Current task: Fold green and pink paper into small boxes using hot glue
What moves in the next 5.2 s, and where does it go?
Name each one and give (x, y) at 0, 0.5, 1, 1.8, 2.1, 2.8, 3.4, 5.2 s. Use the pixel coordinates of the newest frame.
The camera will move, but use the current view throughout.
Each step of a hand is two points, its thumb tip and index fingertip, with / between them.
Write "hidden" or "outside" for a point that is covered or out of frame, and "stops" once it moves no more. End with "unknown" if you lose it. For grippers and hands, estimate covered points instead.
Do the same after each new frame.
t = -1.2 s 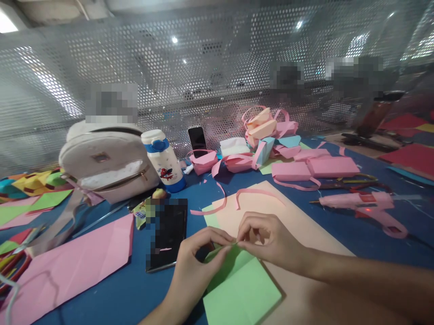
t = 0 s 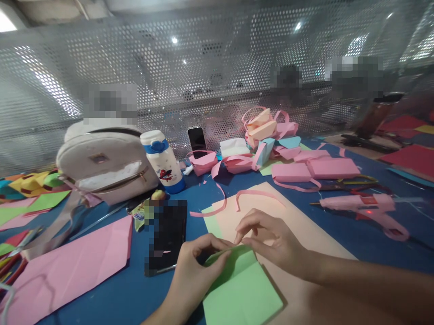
green folded paper box: (241, 288) (241, 287) (241, 286) (240, 287) (240, 289) (239, 287) (239, 286) (235, 260)
left hand: (230, 251)/(232, 258) (229, 250)/(232, 258) (230, 248)/(232, 256) (232, 249)/(232, 255) (233, 250)/(231, 255) (233, 249)/(231, 256) (232, 249)/(230, 255) (230, 246)/(228, 249)
right hand: (245, 240)/(239, 235) (245, 240)/(236, 235) (244, 240)/(236, 234) (240, 247)/(233, 236) (241, 246)/(233, 234) (240, 246)/(233, 235) (240, 244)/(233, 231) outside

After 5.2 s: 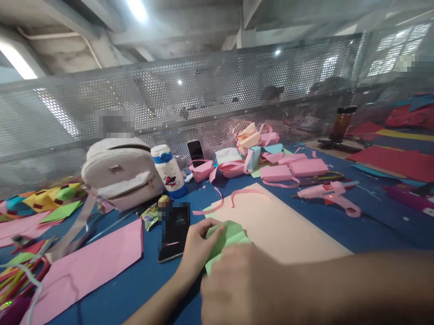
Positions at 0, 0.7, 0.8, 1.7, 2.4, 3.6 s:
green folded paper box: (231, 238) (233, 263) (233, 261) (233, 253) (234, 255) (232, 265)
left hand: (226, 227)/(225, 232) (228, 225)/(228, 231) (228, 225)/(229, 226) (225, 226)/(227, 225) (222, 223)/(227, 232) (224, 225)/(228, 240)
right hand: (200, 320)/(209, 321) (231, 228)/(234, 237) (230, 222)/(231, 232) (238, 184)/(250, 203) (223, 216)/(228, 221) (226, 225)/(230, 229)

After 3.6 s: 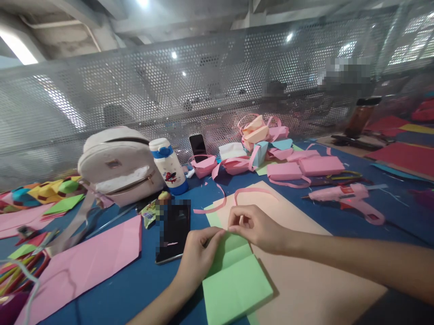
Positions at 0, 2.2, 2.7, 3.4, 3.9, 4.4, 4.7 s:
green folded paper box: (235, 274) (241, 258) (234, 217) (241, 239) (244, 250) (242, 254) (243, 238)
left hand: (226, 229)/(230, 244) (200, 235)/(199, 220) (218, 220)/(219, 200) (226, 251)/(234, 234) (244, 291)/(249, 242) (243, 289)/(258, 260) (241, 280)/(247, 260)
right hand: (228, 228)/(233, 233) (238, 216)/(242, 216) (252, 208)/(252, 207) (257, 257)/(251, 238) (255, 240)/(238, 216) (250, 244)/(230, 221) (250, 243)/(239, 226)

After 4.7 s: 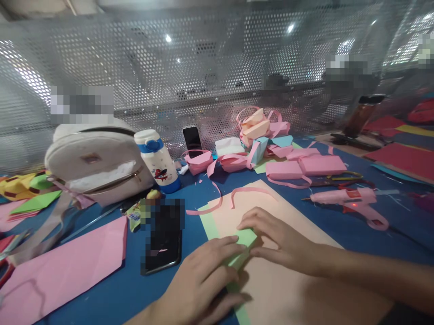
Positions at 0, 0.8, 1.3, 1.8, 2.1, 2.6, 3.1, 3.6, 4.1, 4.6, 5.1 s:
green folded paper box: (241, 247) (234, 249) (224, 244) (227, 246) (233, 258) (233, 258) (229, 263) (227, 258) (232, 258) (233, 259) (238, 257)
pink paper strip: (252, 189) (252, 189) (233, 201) (234, 198) (232, 204) (226, 209) (220, 225) (247, 241) (278, 260) (251, 245) (228, 232)
left hand: (240, 298)/(246, 274) (221, 260)/(238, 235) (216, 243)/(225, 228) (217, 251)/(231, 238) (225, 269)/(223, 225) (219, 239)/(219, 224) (203, 229)/(201, 235) (211, 236)/(208, 241) (204, 233)/(201, 239) (215, 237)/(205, 234) (207, 243)/(214, 249)
right hand: (249, 254)/(237, 234) (250, 210)/(240, 213) (226, 202)/(237, 211) (246, 201)/(234, 203) (232, 202)/(232, 207) (227, 211)/(224, 219) (245, 238)/(203, 225) (241, 239)/(224, 240) (239, 235)/(241, 252) (237, 235)/(228, 239) (245, 240)/(233, 235)

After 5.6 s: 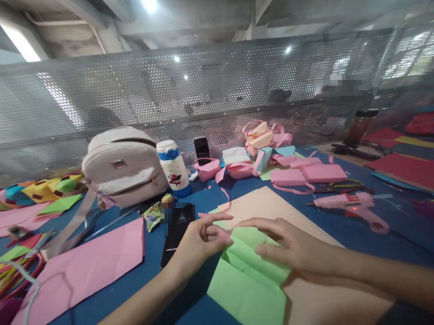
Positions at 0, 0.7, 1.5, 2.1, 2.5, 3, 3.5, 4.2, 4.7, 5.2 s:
green folded paper box: (250, 275) (240, 287) (259, 259) (255, 261) (258, 258) (258, 256) (257, 255) (252, 254) stops
pink paper strip: (225, 238) outside (283, 309) (281, 313) (278, 309) (279, 311) (280, 310) (275, 308) (272, 306) (271, 302)
left hand: (238, 242)/(233, 220) (234, 251)/(236, 222) (271, 309)/(276, 284) (269, 306)/(272, 291) (267, 293)/(267, 285) (274, 293)/(273, 285) (271, 286)/(271, 271) (265, 279)/(266, 267) (264, 276)/(265, 267) (262, 275)/(265, 266)
right hand: (253, 250)/(233, 228) (252, 270)/(244, 268) (251, 244)/(235, 235) (249, 233)/(242, 238) (248, 228)/(241, 232) (247, 231)/(241, 235) (245, 233)/(243, 236) (243, 230)/(242, 232) (242, 231)/(246, 233) (245, 230)/(250, 236)

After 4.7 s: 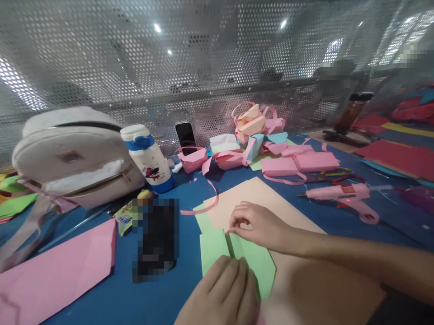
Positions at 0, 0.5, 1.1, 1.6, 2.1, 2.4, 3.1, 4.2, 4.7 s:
pink paper strip: (260, 320) (259, 317) (258, 317) (240, 232) (239, 231) (240, 233) (239, 230) (241, 232) (242, 234)
right hand: (229, 231)/(233, 233) (232, 230)/(237, 236) (234, 238)/(239, 243) (250, 241)/(247, 247) (250, 235)/(247, 244) (252, 241)/(251, 249) (244, 226)/(245, 230) (337, 236)/(347, 254) (346, 212)/(343, 213)

